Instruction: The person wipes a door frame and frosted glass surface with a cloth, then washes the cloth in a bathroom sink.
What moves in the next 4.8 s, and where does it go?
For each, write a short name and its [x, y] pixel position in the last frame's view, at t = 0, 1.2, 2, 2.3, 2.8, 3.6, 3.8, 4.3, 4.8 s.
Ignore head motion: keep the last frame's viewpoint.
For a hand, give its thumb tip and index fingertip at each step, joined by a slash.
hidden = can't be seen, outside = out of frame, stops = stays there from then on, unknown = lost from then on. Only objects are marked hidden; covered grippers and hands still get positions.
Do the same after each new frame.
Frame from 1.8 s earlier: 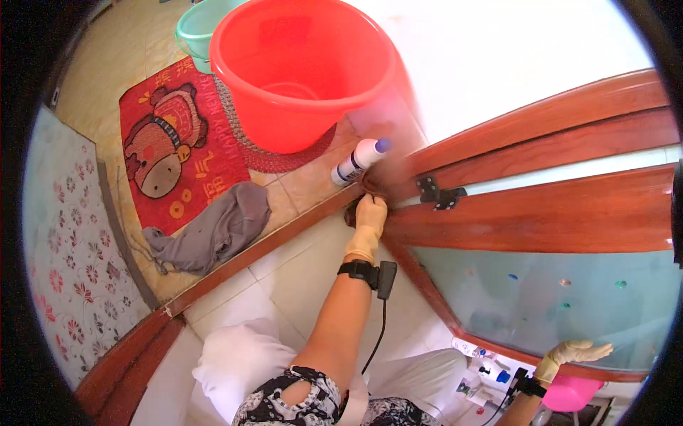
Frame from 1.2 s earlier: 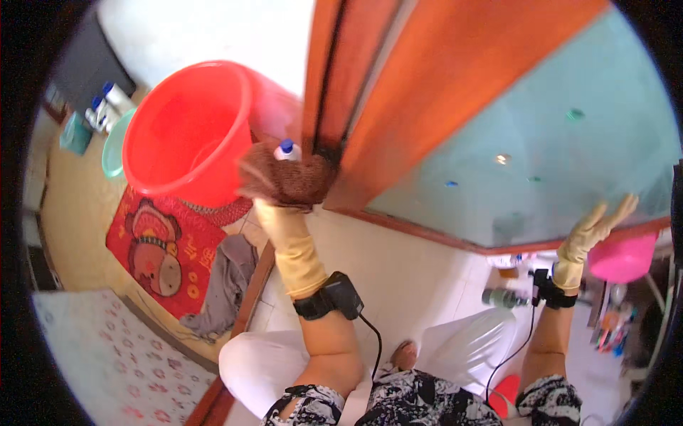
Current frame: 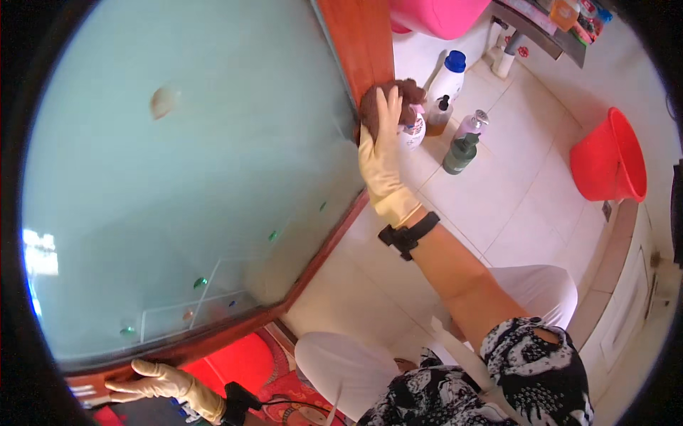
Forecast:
brown cloth: [391, 103] [324, 287] [378, 192] [365, 209] [357, 209] [393, 162] [383, 178] [380, 182] [347, 233]
right hand: [366, 124]/[381, 88] [320, 264]/[329, 256] [374, 175]/[376, 175] [365, 192]/[370, 187] [359, 202]/[364, 195] [386, 163]/[391, 154] [381, 175]/[385, 166] [374, 186]/[379, 171] [347, 224]/[355, 212]

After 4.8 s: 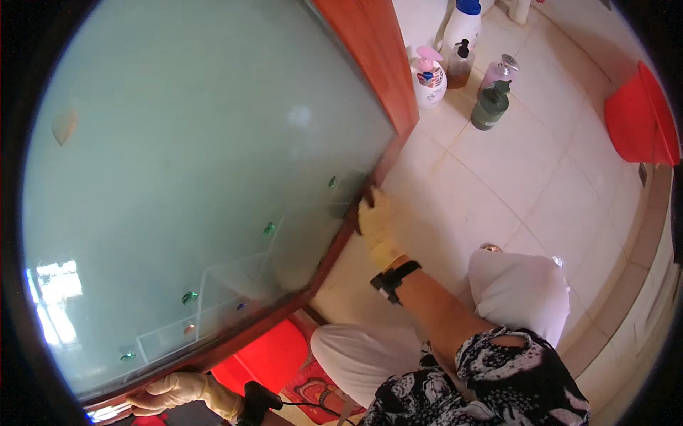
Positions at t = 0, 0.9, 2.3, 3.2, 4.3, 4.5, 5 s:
brown cloth: [364, 208] [360, 204] [357, 221] [385, 174] [415, 119] [396, 138] [322, 291]
right hand: [363, 199]/[371, 184] [365, 195]/[379, 179] [361, 218]/[364, 207] [373, 184]/[383, 167] [408, 120]/[422, 109] [383, 144]/[397, 134] [331, 287]/[333, 273]

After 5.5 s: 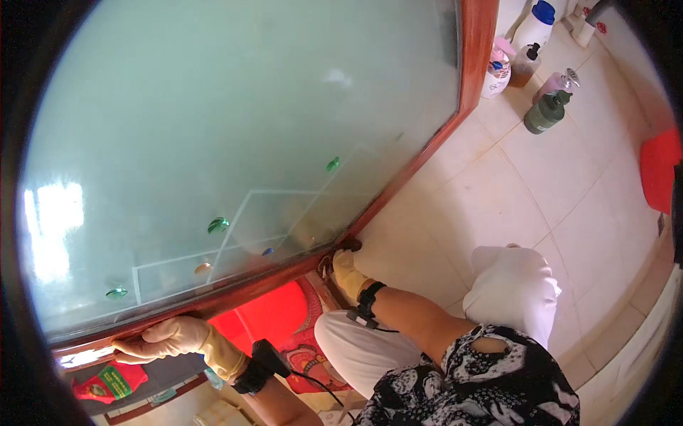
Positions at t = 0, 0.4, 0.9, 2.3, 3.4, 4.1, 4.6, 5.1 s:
brown cloth: [335, 259] [331, 259] [441, 127] [380, 207] [319, 244] [84, 320] [265, 222] [220, 128]
left hand: [141, 337]/[113, 336] [140, 333]/[114, 334] [143, 331]/[118, 333] [139, 331]/[114, 332] [155, 284]/[124, 292] [141, 400]/[126, 370] [124, 319]/[114, 339] [122, 318]/[111, 338]
right hand: [338, 259]/[344, 246] [341, 248]/[344, 242] [443, 119]/[439, 112] [383, 199]/[398, 186] [320, 232]/[311, 236] [121, 351]/[99, 349] [294, 237]/[260, 237] [257, 179]/[217, 134]

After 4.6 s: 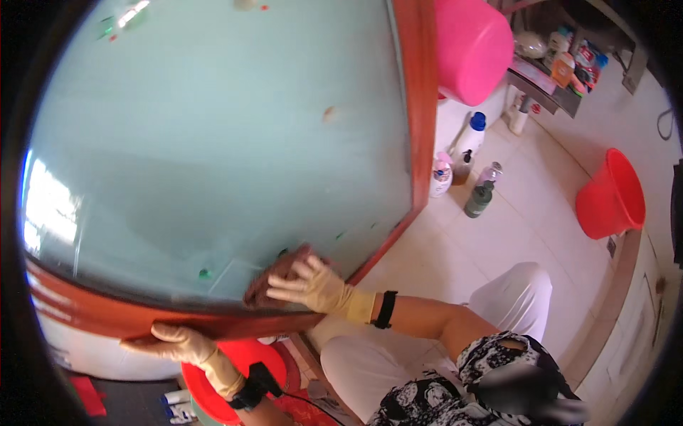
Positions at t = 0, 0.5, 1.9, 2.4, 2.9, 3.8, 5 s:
brown cloth: [282, 277] [295, 202] [164, 270] [422, 84] [434, 203] [423, 206] [427, 196]
left hand: [151, 320]/[124, 338] [147, 319]/[121, 336] [151, 330]/[123, 328] [153, 321]/[124, 333] [158, 312]/[129, 327] [131, 332]/[106, 344] [133, 335]/[108, 341]
right hand: [302, 291]/[277, 287] [308, 235]/[298, 204] [193, 275]/[157, 269] [401, 100]/[431, 72] [432, 201]/[445, 196] [417, 206]/[419, 206] [419, 195]/[426, 188]

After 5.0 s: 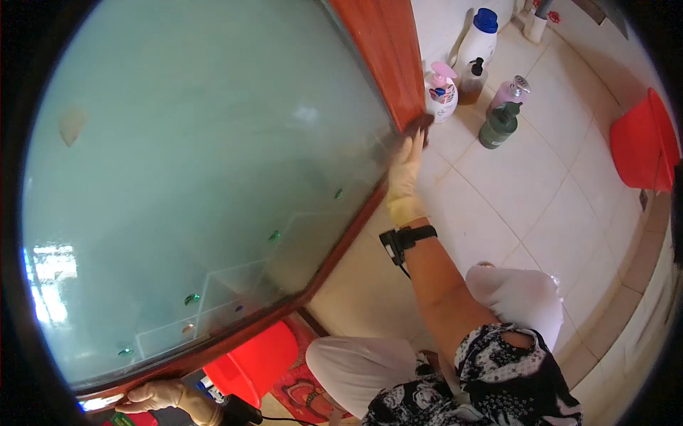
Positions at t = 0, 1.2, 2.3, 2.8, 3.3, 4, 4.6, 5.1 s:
brown cloth: [416, 131] [359, 230] [311, 304] [402, 157] outside hidden hidden hidden
left hand: [126, 392]/[116, 400] [125, 394]/[115, 402] [128, 396]/[118, 406] [130, 389]/[121, 401] [136, 384]/[126, 393] [136, 376]/[127, 392] [138, 376]/[128, 388] [139, 358]/[128, 372]
right hand: [402, 132]/[413, 119] [342, 239]/[353, 230] [304, 296]/[320, 283] [399, 152]/[403, 144] outside unknown

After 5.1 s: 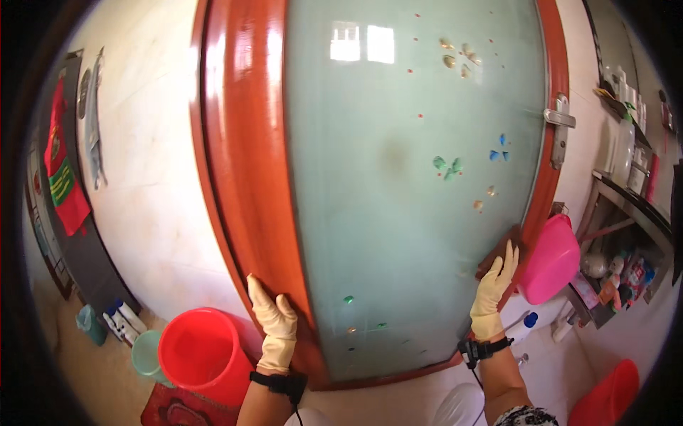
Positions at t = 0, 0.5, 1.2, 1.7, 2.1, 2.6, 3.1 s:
brown cloth: [502, 256] [277, 71] [289, 134] [276, 295] [251, 296] [247, 264] [290, 357]
left hand: [281, 291]/[250, 275] [292, 290]/[258, 271] [219, 341]/[203, 322] [312, 267]/[271, 240] [243, 273]/[222, 259] [262, 254]/[210, 239] [300, 355]/[276, 344]
right hand: [499, 250]/[509, 233] [247, 79]/[236, 48] [275, 159]/[262, 122] [330, 261]/[303, 243] [323, 216]/[307, 178] [303, 212]/[294, 173] [311, 209]/[305, 169]

